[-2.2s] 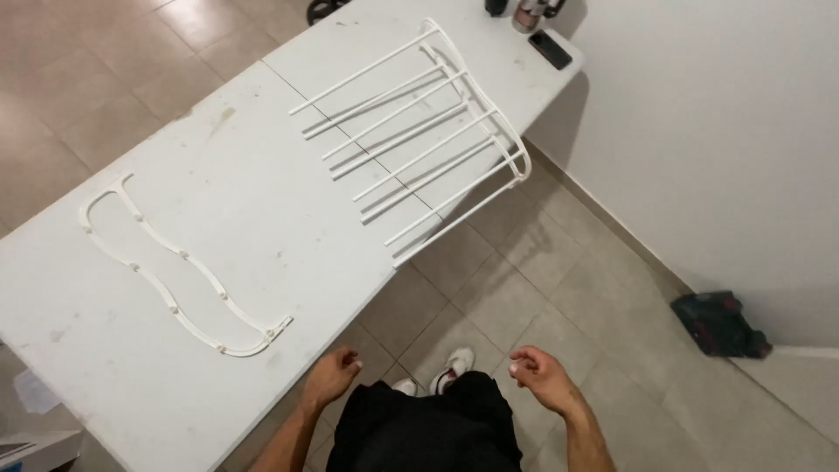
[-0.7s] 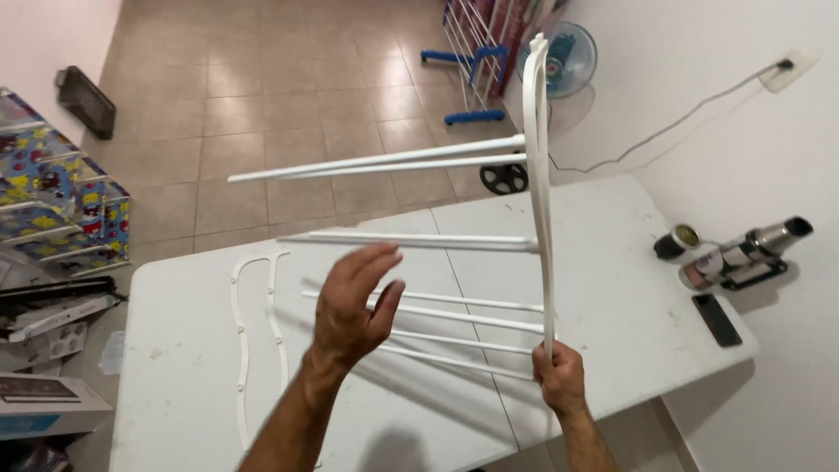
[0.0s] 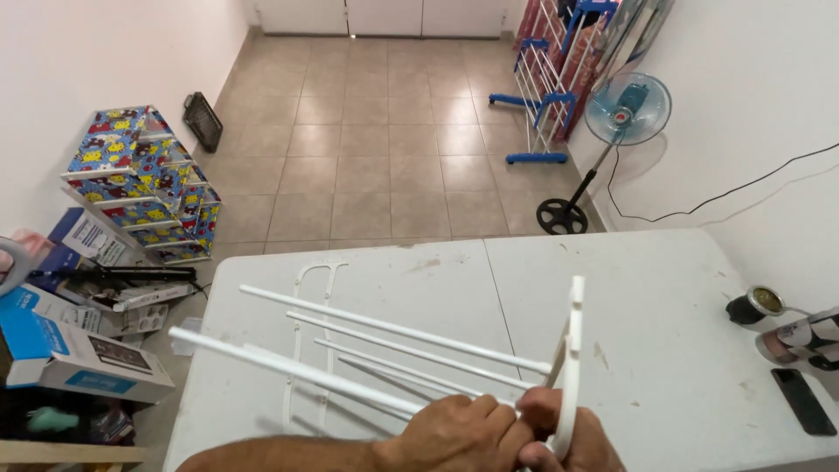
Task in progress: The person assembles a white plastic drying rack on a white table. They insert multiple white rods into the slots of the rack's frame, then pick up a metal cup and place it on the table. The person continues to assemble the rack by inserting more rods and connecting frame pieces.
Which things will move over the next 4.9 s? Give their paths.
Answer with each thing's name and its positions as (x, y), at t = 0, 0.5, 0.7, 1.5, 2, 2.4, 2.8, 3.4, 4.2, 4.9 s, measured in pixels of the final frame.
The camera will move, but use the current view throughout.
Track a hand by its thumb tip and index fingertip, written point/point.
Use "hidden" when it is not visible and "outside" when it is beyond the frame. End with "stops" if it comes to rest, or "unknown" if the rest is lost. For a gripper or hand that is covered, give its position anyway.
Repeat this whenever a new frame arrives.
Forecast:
white wavy side frame: (569, 374) (612, 409) (629, 422) outside outside (559, 428) outside outside outside outside
white rod: (328, 380) (310, 431) (301, 455) (344, 396) (333, 415) stops
white rod: (389, 329) (441, 324) (462, 322) (545, 314) (497, 326) (389, 342) (370, 376) (362, 414) (393, 343) (339, 394)
white rod: hidden hidden hidden (482, 383) (453, 396) (398, 418) (315, 427) (476, 422) (607, 417) (549, 418)
white rod: (409, 351) (447, 344) (461, 342) (509, 332) (479, 349) (425, 368) (398, 413) (362, 417) (651, 408) (575, 381)
white rod: hidden hidden hidden (470, 396) (447, 409) hidden hidden hidden hidden (521, 429)
white rod: (413, 372) (441, 365) (451, 363) (485, 354) (464, 369) hidden hidden hidden hidden (551, 420)

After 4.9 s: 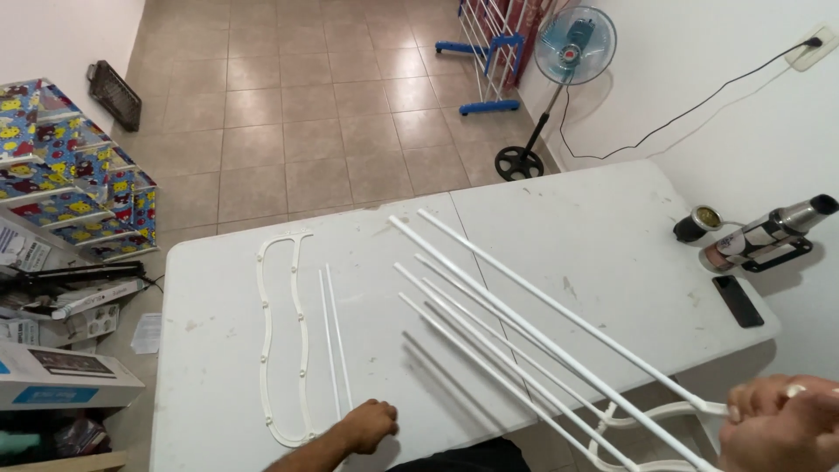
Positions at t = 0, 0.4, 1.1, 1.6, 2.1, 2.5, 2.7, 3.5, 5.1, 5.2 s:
white wavy side frame: (682, 433) (585, 362) (551, 327) (550, 313) (688, 346) (693, 381) (684, 383) (516, 284) (705, 395) (717, 419)
white rod: (544, 341) (380, 401) (322, 401) (355, 371) (272, 376) (379, 325) (374, 348) (341, 371) stops
white rod: (557, 308) (407, 340) (358, 361) (393, 332) (460, 330) (565, 263) (559, 255) (389, 296) (330, 291) (291, 286)
white rod: (511, 361) hidden hidden (380, 401) (493, 381) (530, 323) (521, 318) (375, 365) (448, 389) (517, 393)
white rod: (537, 347) (426, 356) (377, 413) (387, 365) (489, 343) (536, 296) (528, 292) (395, 328) (475, 340) (507, 339)
white rod: (498, 380) hidden hidden hidden hidden (499, 338) (490, 337) hidden hidden (480, 410)
left hand: (377, 432)/(390, 434) (522, 427)/(511, 396) (503, 417)/(493, 411) (507, 391)/(488, 392) (449, 358)/(423, 374) (422, 423)/(430, 433) (392, 432)/(393, 437) (507, 339)/(510, 330) (449, 320)/(423, 317) (404, 304)/(386, 306)
right hand: (832, 376)/(773, 415) (568, 342)/(558, 364) (518, 406)/(513, 405) (520, 391)/(530, 397) (665, 376)/(674, 398) (706, 435)/(717, 448) (709, 394)/(721, 427) (492, 390)/(503, 380) (656, 366)/(643, 361) (722, 363)/(703, 384)

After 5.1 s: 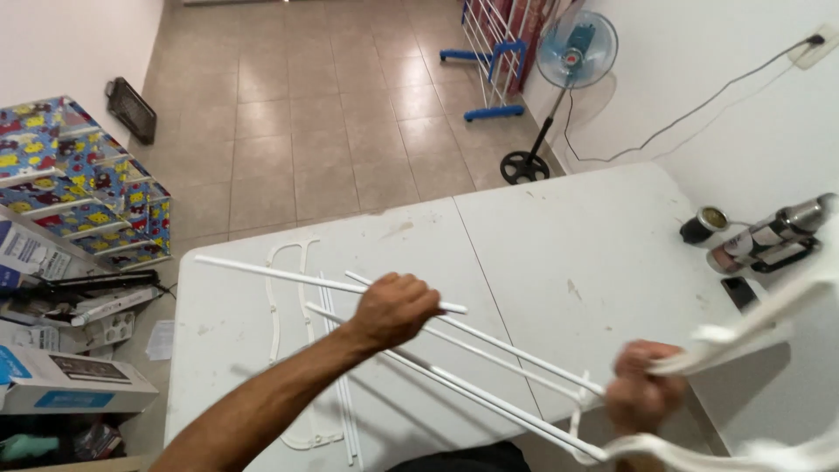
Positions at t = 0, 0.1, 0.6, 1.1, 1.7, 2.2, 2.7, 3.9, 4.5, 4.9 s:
white wavy side frame: (708, 387) (720, 410) (707, 395) (687, 334) (637, 265) (533, 248) (483, 229) (716, 372) (697, 369) (655, 272)
white rod: (334, 285) (297, 280) (377, 349) (345, 357) stops
white rod: (452, 383) (520, 386) (536, 292) (459, 290) (357, 321) (339, 338) (353, 363) (336, 319) (365, 355) (350, 355)
white rod: (478, 334) (511, 333) (559, 287) (475, 285) (386, 301) (371, 333) (377, 332) (576, 259) (558, 258) (475, 269)
white rod: hidden (485, 403) (513, 322) (433, 333) (353, 366) (347, 411) hidden (529, 306) (521, 306) (442, 324)
white rod: (478, 351) (489, 345) (538, 315) (453, 323) (409, 362) (367, 399) hidden (541, 304) (531, 308) (461, 326)
left hand: (451, 314)/(427, 311) (407, 298)/(390, 300) (403, 413)/(399, 419) (415, 399)/(424, 403) (503, 404)/(494, 388) (493, 369)/(473, 374) (500, 391)/(453, 392) (412, 384)/(412, 386) (386, 415)/(384, 421) (460, 355)/(463, 349)
right hand: (659, 358)/(646, 353) (725, 355)/(706, 375) (751, 346)/(739, 361) (654, 302)/(649, 321) (562, 354)/(575, 311) (506, 345)/(502, 358) (496, 389)/(503, 392) (727, 348)/(713, 372) (708, 345)/(705, 358) (606, 330)/(596, 341)

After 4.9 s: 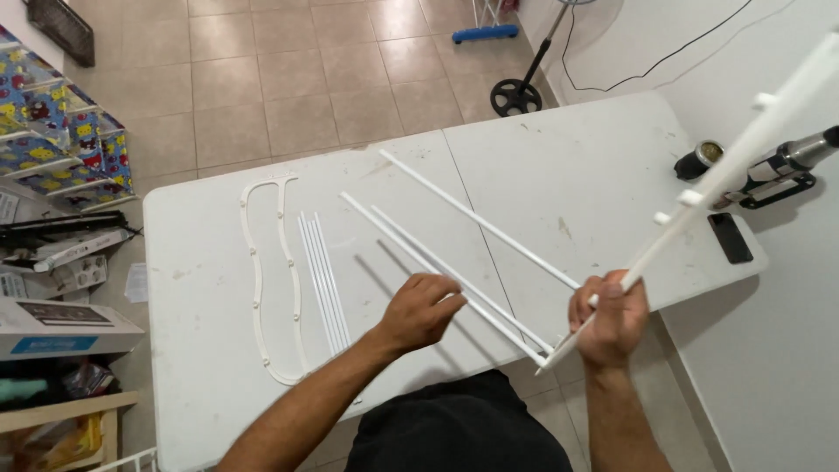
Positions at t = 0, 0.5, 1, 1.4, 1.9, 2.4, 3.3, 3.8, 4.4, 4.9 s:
white wavy side frame: (675, 223) (430, 184) (469, 197) (447, 197) (752, 319) (751, 323) (508, 253) (490, 269) (480, 180) (695, 172)
white rod: (481, 220) (372, 314) (338, 326) (354, 337) (297, 251) (368, 297) (344, 304) stops
white rod: (442, 278) (384, 392) (346, 409) (382, 406) (530, 298) (523, 247) (330, 312) (325, 331) (386, 347) (341, 260)
white rod: (461, 279) (410, 362) (359, 381) (381, 360) (540, 279) (526, 248) (326, 364) (328, 393) (392, 316) (487, 357)
left hand: (458, 307)/(461, 301) (496, 311)/(473, 320) (458, 315)/(460, 322) (493, 316)/(471, 328) (388, 302)/(391, 301) (389, 382)/(383, 379) (496, 349)/(479, 343) (478, 341)/(475, 343) (503, 353)/(474, 375) (380, 315)/(403, 325)
right hand: (617, 284)/(604, 295) (513, 310)/(518, 287) (485, 300)/(488, 317) (498, 305)/(492, 319) (733, 302)/(712, 313) (741, 303)/(706, 313) (553, 309)/(523, 305) (498, 308)/(481, 327) (504, 361)/(485, 363) (698, 335)/(675, 346)

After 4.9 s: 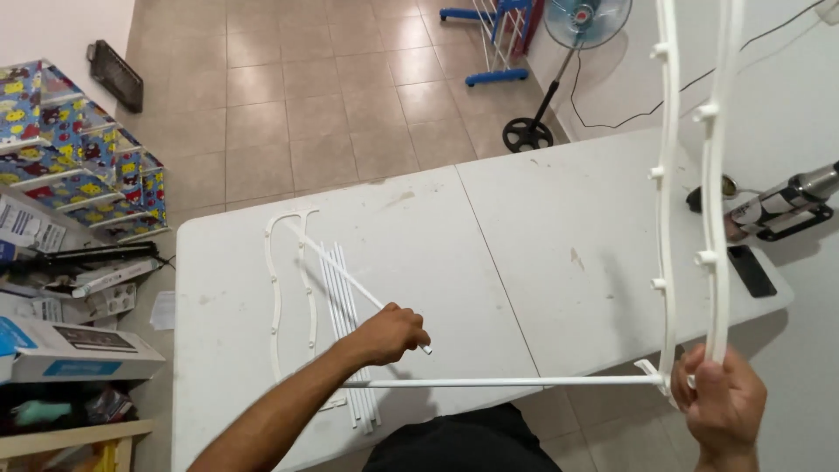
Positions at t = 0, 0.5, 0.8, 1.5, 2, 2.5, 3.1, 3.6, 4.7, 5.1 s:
white wavy side frame: (691, 197) (634, 202) (536, 198) (510, 318) (531, 277) (589, 208) (398, 304) (394, 298) stops
white rod: (357, 286) (381, 314) (361, 323) stops
white rod: (498, 382) (489, 414) (458, 377) (361, 387) (378, 371) (260, 399) (303, 432) (422, 302) (347, 309) (335, 308)
left hand: (393, 341)/(416, 351) (399, 374)/(405, 377) (511, 352)/(501, 366) (506, 417)/(498, 408) (502, 405)/(497, 404) (408, 384)/(400, 407) (414, 432)/(413, 433) (483, 423)/(480, 426) (357, 356)/(355, 357) (346, 346)/(343, 348)
right hand: (709, 357)/(688, 370) (682, 368)/(664, 377) (557, 337)/(555, 354) (510, 360)/(502, 374) (517, 355)/(514, 360) (603, 330)/(596, 334) (442, 378)/(447, 370) (439, 352)/(438, 361) (397, 357)/(402, 348) (416, 340)/(427, 343)

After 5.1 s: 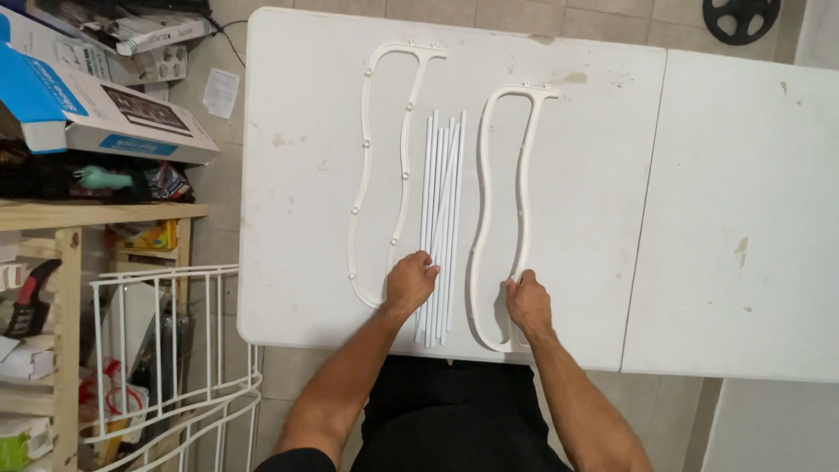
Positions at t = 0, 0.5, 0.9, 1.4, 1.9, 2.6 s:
white wavy side frame: (505, 216) (412, 169) (384, 177) (295, 166) (281, 160) (281, 160)
white wavy side frame: (384, 174) (384, 174) (382, 181) (310, 163) stops
white rod: (425, 226) (425, 226) (425, 226) (425, 226) (403, 219) (364, 200)
white rod: (429, 226) (434, 225) (434, 225) (434, 225) (409, 219) (371, 202)
white rod: (434, 231) (436, 230) (436, 230) (436, 230) (408, 219) (370, 204)
white rod: (438, 231) (440, 229) (440, 229) (440, 229) (411, 218) (373, 204)
white rod: (442, 229) (444, 226) (444, 226) (444, 226) (413, 215) (376, 201)
white rod: (446, 229) (446, 225) (446, 225) (446, 225) (417, 214) (379, 199)
white rod: (454, 223) (453, 216) (453, 216) (453, 216) (427, 203) (387, 185)
white rod: (440, 226) (416, 217) (416, 217) (416, 217) (390, 205) (346, 188)
left hand: (436, 267)/(430, 263) (387, 235)/(382, 225) (352, 236)/(342, 220) (273, 219)/(259, 203) (387, 241)/(383, 228) (352, 232)/(349, 211)
right hand: (510, 282)/(519, 288) (417, 253)/(432, 255) (380, 258)/(395, 248) (417, 248)/(426, 242) (417, 243)/(430, 222) (397, 241)/(411, 213)

